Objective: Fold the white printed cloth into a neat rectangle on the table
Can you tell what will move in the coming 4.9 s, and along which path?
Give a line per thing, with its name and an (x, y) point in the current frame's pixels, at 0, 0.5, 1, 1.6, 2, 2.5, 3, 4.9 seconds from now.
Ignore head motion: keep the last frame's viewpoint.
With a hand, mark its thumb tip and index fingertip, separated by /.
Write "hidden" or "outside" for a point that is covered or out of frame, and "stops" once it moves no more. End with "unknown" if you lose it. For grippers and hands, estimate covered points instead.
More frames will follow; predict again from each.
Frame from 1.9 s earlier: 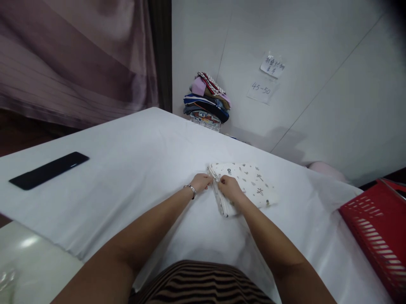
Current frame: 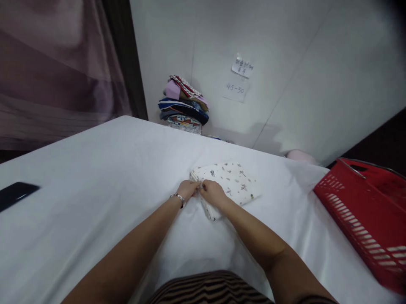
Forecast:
left hand: (201, 182)/(197, 190) (200, 184)/(197, 191) (199, 184)/(197, 192) (199, 185)/(198, 191) (199, 184)/(197, 192) (199, 184)/(196, 191) (199, 173)/(195, 169) (201, 172)/(204, 168)
right hand: (201, 189)/(201, 190) (229, 180)/(231, 173) (203, 173)/(198, 168) (199, 171)/(197, 171) stops

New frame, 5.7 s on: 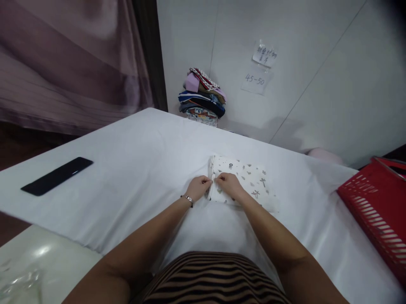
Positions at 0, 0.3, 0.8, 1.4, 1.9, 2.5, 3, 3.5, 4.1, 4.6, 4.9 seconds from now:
left hand: (211, 182)/(210, 185) (211, 183)/(211, 186) (210, 183)/(211, 186) (211, 187)/(210, 186) (211, 186)/(210, 186) (214, 165)/(211, 171) (218, 165)/(212, 165) (215, 161)/(214, 160) (217, 159)/(214, 152) (225, 168)/(219, 158) (226, 166)/(221, 156)
right hand: (217, 179)/(216, 183) (216, 183)/(216, 186) (216, 184)/(215, 187) (216, 179)/(211, 173) (215, 172)/(212, 164) (253, 178)/(252, 171) (269, 184)/(269, 179) (268, 184)/(267, 179) (265, 183)/(269, 178) (261, 167)/(265, 165) (261, 165)/(264, 162)

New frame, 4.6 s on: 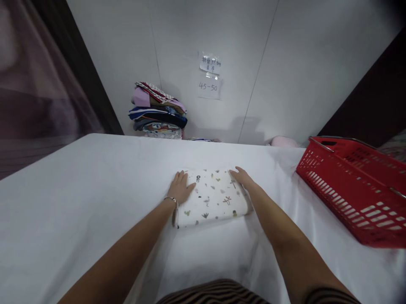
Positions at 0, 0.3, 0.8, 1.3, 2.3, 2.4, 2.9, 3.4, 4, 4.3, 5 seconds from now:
white printed cloth: (212, 196) (211, 192) (209, 192) (208, 191) (207, 190) (207, 190) (209, 192) (204, 195) stops
left hand: (193, 184)/(186, 175) (195, 181)/(188, 172) (195, 181)/(189, 171) (198, 182)/(191, 173) (202, 195)/(196, 183) (198, 198)/(194, 186) (181, 212)/(178, 204) (182, 216)/(175, 221) stops
right hand: (230, 171)/(234, 167) (231, 169)/(233, 165) (210, 178)/(211, 166) (206, 180)/(205, 169) (227, 194)/(227, 183) (233, 193)/(233, 183) (243, 198)/(244, 190) (195, 184)/(194, 184) (185, 174)/(182, 176) stops

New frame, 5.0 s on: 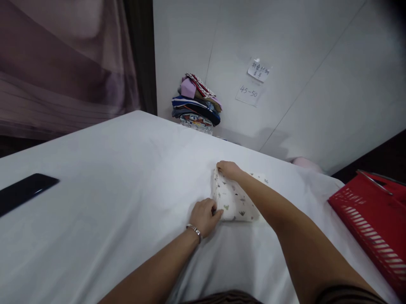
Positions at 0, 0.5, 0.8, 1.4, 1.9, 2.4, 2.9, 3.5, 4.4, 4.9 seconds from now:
left hand: (221, 211)/(215, 213) (218, 206)/(216, 212) (217, 206)/(216, 211) (216, 205)/(217, 208) (220, 213)/(216, 217) (220, 220)/(218, 220) (219, 219)/(217, 222) (219, 216)/(216, 222) (223, 177)/(215, 178) (220, 175)/(217, 178)
right hand: (220, 169)/(218, 171) (222, 178)/(217, 177) (222, 188)/(218, 188) (220, 185)/(217, 186) (236, 210)/(230, 210) (284, 224)/(282, 217) (284, 223)/(283, 215) (283, 222)/(282, 215) (249, 204)/(247, 193) (248, 206)/(245, 197)

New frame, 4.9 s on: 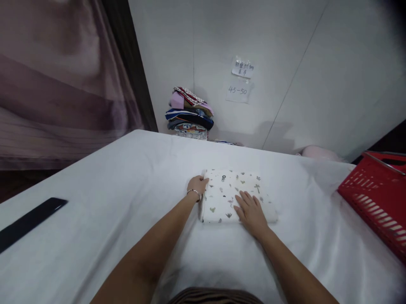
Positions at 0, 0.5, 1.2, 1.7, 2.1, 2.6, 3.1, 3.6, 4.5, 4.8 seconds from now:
white printed cloth: (235, 195) (232, 195) (230, 194) (231, 195) (230, 198) (231, 197) (233, 151) (222, 185) stops
left hand: (208, 178)/(207, 182) (207, 173)/(205, 177) (221, 178)/(214, 170) (213, 170)/(213, 170) (211, 174)/(210, 173) (212, 170)/(212, 169) (208, 141)/(215, 136) (197, 207)/(202, 201) (190, 200)/(197, 198) (192, 198)/(195, 199)
right hand: (236, 207)/(235, 197) (238, 201)/(236, 191) (235, 179)/(235, 170) (242, 173)/(240, 170) (243, 178)/(244, 173) (248, 175)/(246, 169) (262, 147)/(261, 141) (250, 208)/(243, 203) (229, 205)/(224, 202) (229, 203)/(225, 202)

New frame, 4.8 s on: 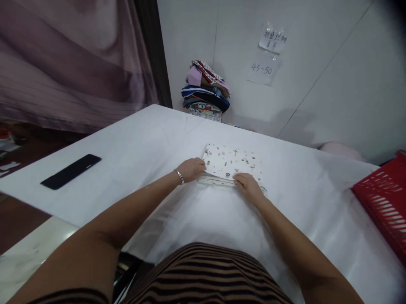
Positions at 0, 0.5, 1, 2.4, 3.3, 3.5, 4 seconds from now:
left hand: (202, 171)/(205, 173) (202, 180)/(206, 178) (203, 181)/(207, 175) (203, 180)/(205, 174) (205, 183)/(208, 178) (211, 183)/(212, 176) (220, 186)/(225, 177)
right hand: (236, 181)/(232, 180) (240, 183)/(235, 179) (267, 191)/(264, 182) (262, 180)/(264, 189) (264, 181)/(267, 183) (265, 179)/(265, 175) (245, 193)/(242, 179)

